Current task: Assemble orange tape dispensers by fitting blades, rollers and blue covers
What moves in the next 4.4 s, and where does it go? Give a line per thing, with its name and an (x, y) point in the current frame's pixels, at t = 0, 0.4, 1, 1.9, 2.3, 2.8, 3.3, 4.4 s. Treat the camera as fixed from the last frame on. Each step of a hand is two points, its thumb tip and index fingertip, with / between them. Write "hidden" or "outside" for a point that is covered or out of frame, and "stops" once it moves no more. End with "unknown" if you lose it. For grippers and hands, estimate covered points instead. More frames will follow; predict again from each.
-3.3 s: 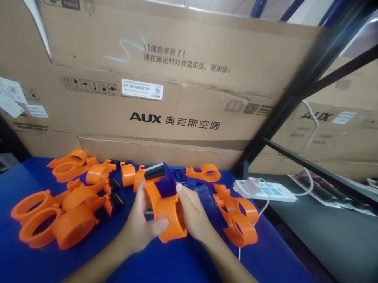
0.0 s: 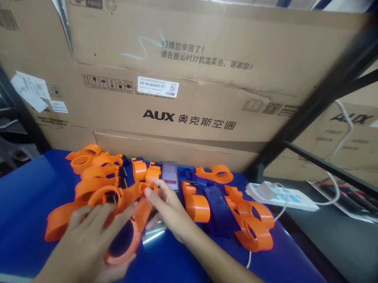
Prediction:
orange tape dispenser body: (130, 231) (150, 225) (168, 232) (152, 211) (144, 207) (146, 207) (147, 207) (156, 223)
orange tape dispenser body: (109, 200) (112, 215) (115, 208) stops
left hand: (123, 240)/(134, 207) (118, 240)/(125, 218) (164, 204)/(161, 184) (151, 179)/(150, 190) (143, 176)/(143, 185) (147, 177)/(145, 184) (149, 178)/(146, 185) (161, 190)/(163, 193)
right hand: (148, 189)/(148, 181) (156, 188)/(155, 185) (173, 174)/(161, 175) (171, 191)/(166, 188) (171, 217)/(165, 212) (174, 212)/(168, 214) (171, 213)/(167, 217) (187, 186)/(187, 180)

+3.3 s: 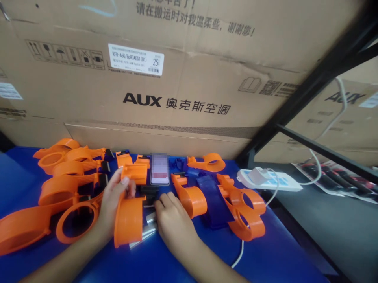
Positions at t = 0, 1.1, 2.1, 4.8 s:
orange tape dispenser body: (129, 211) (138, 233) (136, 234) hidden
left hand: (131, 176)/(129, 183) (146, 189)/(150, 191) (147, 189)/(147, 206) unknown
right hand: (161, 208)/(157, 213) (177, 182)/(177, 174) (174, 186)/(171, 180) (149, 210)/(144, 199)

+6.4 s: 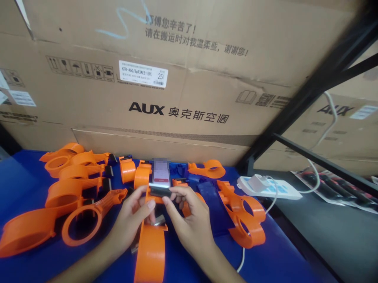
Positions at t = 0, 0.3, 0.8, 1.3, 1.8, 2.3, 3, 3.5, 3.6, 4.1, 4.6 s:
orange tape dispenser body: (151, 242) (152, 241) (142, 243) (142, 243) (142, 241) (144, 243) (148, 249) (149, 250) (150, 251) (150, 251) (134, 261)
silver metal blade: (159, 186) (158, 186) (150, 188) (149, 186) (148, 184) (149, 186) (149, 191) (149, 191) (149, 192) (148, 191) hidden
black roller: (160, 192) (158, 192) (151, 192) (150, 191) (150, 189) (151, 192) (147, 198) (148, 199) (148, 199) (148, 198) (148, 211)
small blue end cap: hidden hidden hidden hidden (187, 160) (161, 193) (160, 200) (161, 200) (161, 200) (160, 201) (159, 222)
left hand: (155, 199)/(156, 189) (154, 198)/(156, 191) (150, 189)/(150, 208) (148, 189)/(148, 207) (146, 186)/(148, 211) (146, 187)/(152, 212) (155, 202)/(153, 206) (155, 202)/(153, 209) (155, 202)/(154, 207) (156, 203)/(155, 202) (154, 220)/(160, 187)
right hand: (168, 196)/(169, 190) (168, 197)/(165, 188) (175, 195)/(168, 183) (182, 168)/(190, 169) (190, 162)/(191, 168) (165, 199)/(168, 208) (166, 209)/(168, 214) (166, 210)/(171, 213) (166, 209)/(171, 212) (163, 211)/(170, 212) (161, 218)/(155, 191)

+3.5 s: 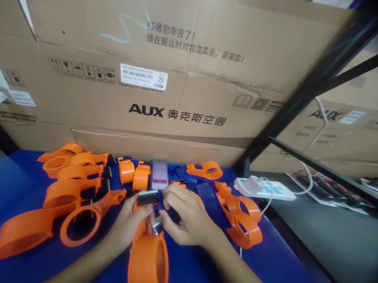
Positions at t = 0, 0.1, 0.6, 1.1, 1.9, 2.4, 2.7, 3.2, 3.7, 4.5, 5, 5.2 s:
orange tape dispenser body: (148, 250) (149, 250) (149, 250) (133, 260) (147, 245) (136, 220) (136, 224) (108, 221) (131, 216) (144, 216) (145, 224) (145, 223)
black roller: (147, 199) (147, 199) (147, 198) (147, 211) hidden hidden hidden hidden hidden hidden hidden hidden
small blue end cap: (160, 200) (160, 200) (159, 201) (158, 221) (152, 203) hidden hidden hidden hidden (135, 176) (141, 180) (141, 178)
left hand: (153, 202)/(152, 209) (153, 202)/(153, 208) (155, 203)/(154, 202) (154, 219)/(159, 188) (156, 205)/(160, 189) (124, 177)/(142, 177) (124, 181)/(142, 181) (106, 178)/(129, 175) (118, 176)/(134, 182) (141, 185)/(148, 191) (144, 188)/(151, 197) (145, 188)/(151, 195)
right hand: (165, 210)/(169, 213) (164, 209)/(170, 212) (162, 211)/(169, 212) (160, 217)/(154, 191) (158, 201)/(166, 195) (158, 201)/(154, 201) (149, 218)/(148, 218) (148, 220)/(152, 217) (154, 207)/(150, 207) (163, 200)/(154, 198) (214, 187)/(215, 180) (219, 187)/(215, 181)

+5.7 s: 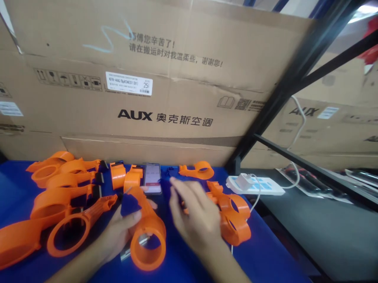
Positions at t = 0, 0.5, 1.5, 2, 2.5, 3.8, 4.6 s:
orange tape dispenser body: (147, 233) (134, 240) (147, 223) (148, 223) (144, 213) (142, 194) (141, 194)
small blue end cap: (129, 205) (115, 205) (124, 197) (126, 199) (124, 206) hidden hidden
curved blue cover: (168, 193) (146, 214) (152, 201) (152, 202) (154, 199) (145, 209) (143, 209)
left hand: (142, 209)/(146, 191) (129, 204)/(138, 195) (129, 196)/(130, 180) (133, 198)/(128, 183) (132, 205)/(125, 183) (134, 206)/(126, 189) (133, 206)/(125, 191)
right hand: (176, 193)/(169, 178) (141, 223)/(135, 204) (148, 207)/(143, 191) (149, 205)/(145, 189) (148, 212)/(151, 183) (145, 220)/(147, 193) (144, 223)/(146, 194)

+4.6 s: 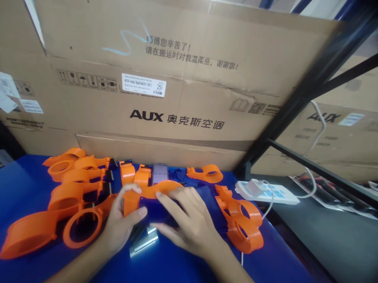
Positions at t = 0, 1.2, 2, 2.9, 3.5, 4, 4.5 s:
orange tape dispenser body: (152, 194) (155, 218) (166, 214) (137, 253) (92, 242) (113, 241) (141, 240)
pair of orange dispenser bodies: (64, 162) (64, 162) (63, 160) (35, 148) (73, 170) (102, 208) (122, 256)
silver metal blade: hidden (155, 167) (174, 169) hidden hidden hidden hidden
black roller: hidden (155, 173) (174, 174) hidden hidden hidden hidden
curved blue cover: (155, 209) (162, 192) hidden hidden hidden hidden hidden
left hand: (145, 206)/(137, 190) (159, 216)/(153, 189) (61, 156)/(57, 149) (27, 152)/(15, 148) (71, 169)/(66, 165) (96, 196)/(87, 197) (112, 240)/(97, 245)
right hand: (156, 223)/(158, 194) (176, 193)/(157, 193) (169, 194)/(173, 195) (138, 217)/(129, 218) (104, 218)/(95, 221) (108, 210)/(95, 223) (160, 216)/(141, 225)

